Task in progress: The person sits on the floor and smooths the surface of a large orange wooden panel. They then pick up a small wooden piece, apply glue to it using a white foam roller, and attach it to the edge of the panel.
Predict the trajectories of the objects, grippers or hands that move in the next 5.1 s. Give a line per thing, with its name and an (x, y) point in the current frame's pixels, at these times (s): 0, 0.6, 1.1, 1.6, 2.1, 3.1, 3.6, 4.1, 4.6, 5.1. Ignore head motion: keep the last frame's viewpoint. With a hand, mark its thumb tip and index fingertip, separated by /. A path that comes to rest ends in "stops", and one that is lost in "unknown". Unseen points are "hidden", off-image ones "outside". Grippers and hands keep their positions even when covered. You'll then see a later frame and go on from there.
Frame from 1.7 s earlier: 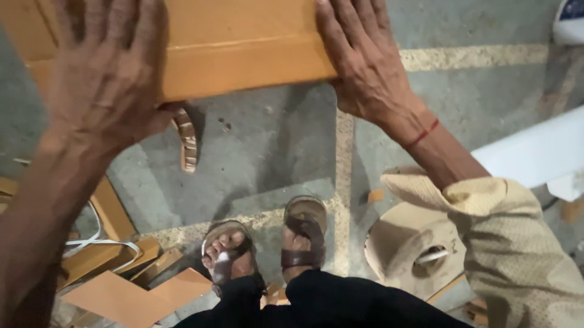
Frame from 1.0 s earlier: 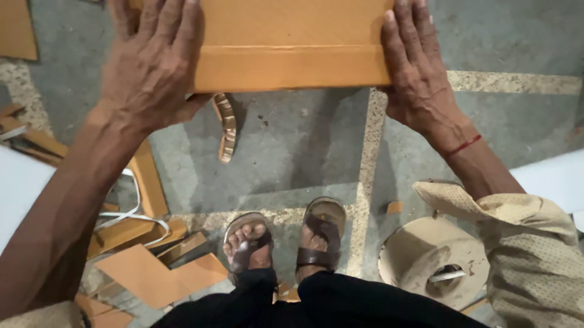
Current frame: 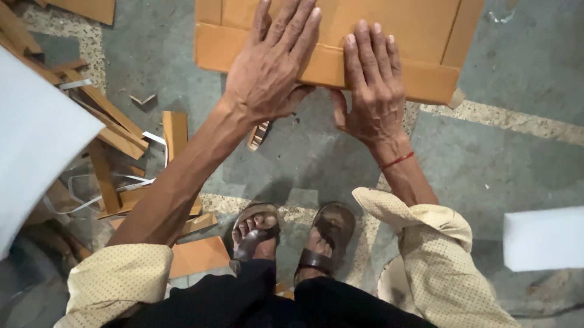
left hand: (309, 90)/(312, 10) (307, 85)/(310, 6) (313, 82)/(313, 4) (306, 89)/(306, 6) (215, 87)/(186, 48) (177, 88)/(178, 60) (186, 90)/(178, 60) (201, 110)/(151, 81) (218, 94)/(202, 87) (199, 69)/(198, 68)
right hand: (334, 82)/(353, 36) (345, 78)/(357, 31) (336, 87)/(354, 33) (338, 79)/(349, 32) (331, 90)/(339, 39) (321, 90)/(329, 41) (324, 92)/(330, 39) (330, 99)/(329, 46) (334, 99)/(347, 39) (379, 100)/(411, 43)

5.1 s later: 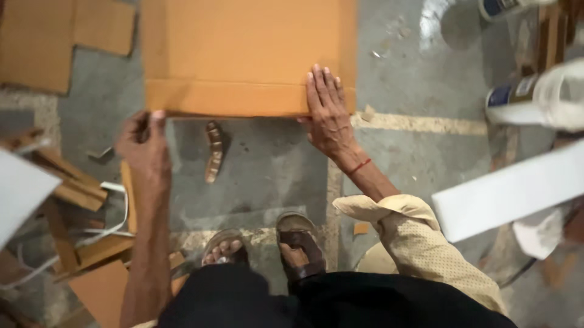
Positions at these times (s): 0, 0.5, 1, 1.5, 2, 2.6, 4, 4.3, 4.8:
small L-shaped orange corner piece: hidden (406, 230) (406, 230) (406, 230) (406, 230) (403, 236) (362, 165) (381, 157) (445, 31)
small flat orange scrap: (361, 228) (361, 228) (361, 228) (361, 228) (361, 228) (361, 228) (372, 247) (392, 228) (433, 47)
left hand: (158, 110)/(156, 110) (137, 124)/(130, 133) (134, 119)/(127, 130) (136, 119)/(129, 123) (135, 112)/(142, 119) (225, 159)/(208, 159) (365, 166)/(366, 157) (383, 158)/(392, 148) (439, 44)/(452, 22)
right hand: (304, 120)/(313, 77) (329, 126)/(339, 116) (337, 121)/(343, 117) (337, 127)/(341, 119) (343, 110)/(346, 102) (403, 240)/(409, 234) (374, 252)/(381, 239) (397, 227)/(395, 222) (491, 87)/(494, 69)

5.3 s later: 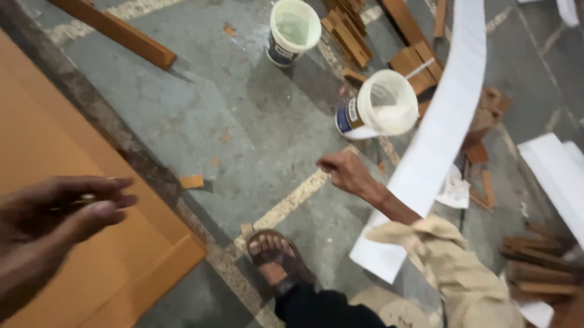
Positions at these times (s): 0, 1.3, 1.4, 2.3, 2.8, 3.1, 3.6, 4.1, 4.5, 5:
small L-shaped orange corner piece: (84, 200) (266, 129) (240, 111) (135, 107) (181, 98) (197, 105) (214, 108) (221, 104) (227, 105) (204, 39)
left hand: (107, 200)/(117, 184) (262, 138)/(266, 124) (238, 120)/(241, 109) (127, 109)/(137, 93) (169, 108)/(176, 94) (189, 109)/(189, 100) (205, 110)/(204, 104) (218, 111)/(214, 101) (218, 110)/(219, 102) (197, 48)/(199, 40)
right hand: (329, 167)/(321, 163) (285, 147)/(272, 155) (276, 152)/(271, 143) outside outside outside outside outside outside outside

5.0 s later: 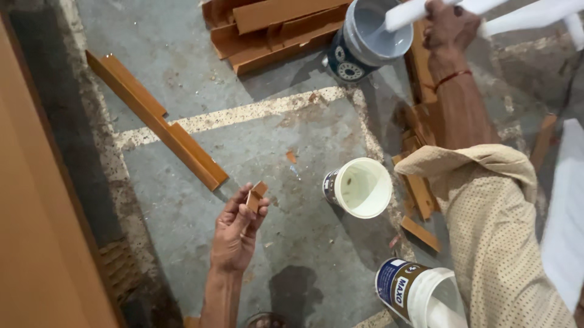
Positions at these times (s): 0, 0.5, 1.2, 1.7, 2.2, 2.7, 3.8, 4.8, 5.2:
small L-shaped orange corner piece: (255, 197) (263, 195) (249, 211) (221, 238) (222, 244) (218, 252) (221, 260) (237, 244) (230, 243)
white foam glue applicator: (412, 12) (408, 32) (317, 172) (244, 278) (259, 267) (269, 258) (246, 291) (253, 250) (252, 249)
left hand: (245, 207)/(250, 188) (253, 202)/(257, 188) (241, 227)/(240, 206) (212, 259)/(213, 229) (216, 264)/(216, 235) (223, 277)/(213, 246) (232, 276)/(216, 251) (226, 259)/(220, 242) (233, 260)/(218, 239)
right hand: (432, 4)/(435, 13) (416, 23)/(421, 18) (332, 177)/(335, 173) (255, 279)/(268, 250) (274, 268)/(285, 247) (285, 262)/(292, 253) (258, 291)/(269, 276) (265, 254)/(274, 249) (264, 254)/(270, 248)

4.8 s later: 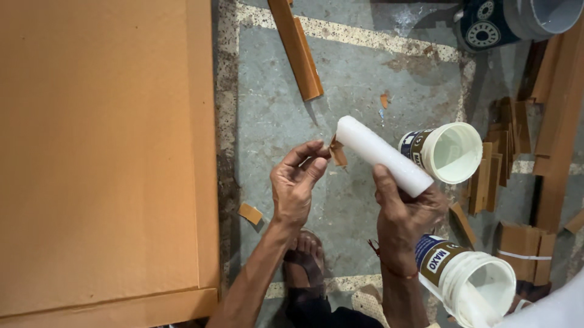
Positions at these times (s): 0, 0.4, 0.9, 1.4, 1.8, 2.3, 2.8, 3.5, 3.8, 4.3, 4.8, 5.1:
small L-shaped orange corner piece: (337, 151) (329, 148) (325, 147) (327, 149) (326, 153) (325, 155) (321, 162) (330, 155) (330, 157) (332, 156) (327, 160) (323, 164)
white foam glue applicator: (383, 156) (375, 157) (374, 164) (375, 178) (380, 168) (367, 178) (377, 171) (371, 184) (382, 188) (367, 199) (383, 185) (378, 178)
left hand: (321, 161)/(319, 143) (327, 164)/(316, 139) (322, 161)/(310, 135) (319, 161)/(306, 131) (321, 164)/(310, 132) (317, 167)/(306, 131) (317, 166)/(312, 132) (318, 166)/(311, 131) (321, 170)/(309, 131) (323, 170)/(308, 129) (319, 171)/(309, 131) (320, 174)/(312, 133)
right hand: (383, 167)/(390, 167) (374, 169)/(378, 166) (376, 176)/(379, 174) (385, 186)/(392, 175) (383, 179)/(395, 162) (371, 190)/(376, 174) (381, 185)/(393, 171) (373, 197)/(381, 179) (382, 199)/(392, 180) (376, 225)/(379, 197) (387, 196)/(400, 179) (381, 190)/(390, 174)

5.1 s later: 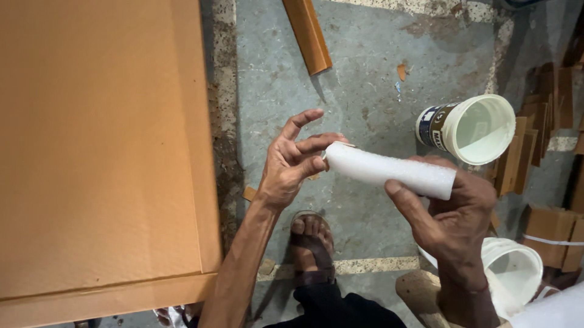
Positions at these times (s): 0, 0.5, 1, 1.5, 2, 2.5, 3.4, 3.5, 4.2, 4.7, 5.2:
small L-shaped orange corner piece: (328, 150) (336, 151) (339, 153) (325, 159) (321, 149) (326, 146) (334, 140) (337, 138) (341, 140) (340, 138) (339, 143)
white foam glue applicator: (390, 170) (419, 181) (387, 186) (390, 167) (382, 168) (386, 170) (427, 190) (424, 188) (381, 176) (372, 184) (382, 177)
left hand: (324, 163)/(318, 114) (326, 164)/(319, 113) (329, 167)/(320, 114) (321, 159)/(320, 111) (316, 151)/(324, 116) (319, 152)/(328, 115) (319, 152)/(313, 113) (324, 151)/(309, 111) (342, 158)/(320, 127) (337, 156)/(287, 115) (340, 158)/(291, 115)
right hand: (392, 185)/(404, 167) (417, 190)/(423, 175) (393, 201)/(397, 187) (395, 186)/(405, 171) (388, 183)/(398, 169) (389, 184)/(402, 170) (422, 201)/(439, 186) (421, 200)/(440, 186) (373, 184)/(388, 176) (368, 195)/(379, 185) (379, 190)/(392, 179)

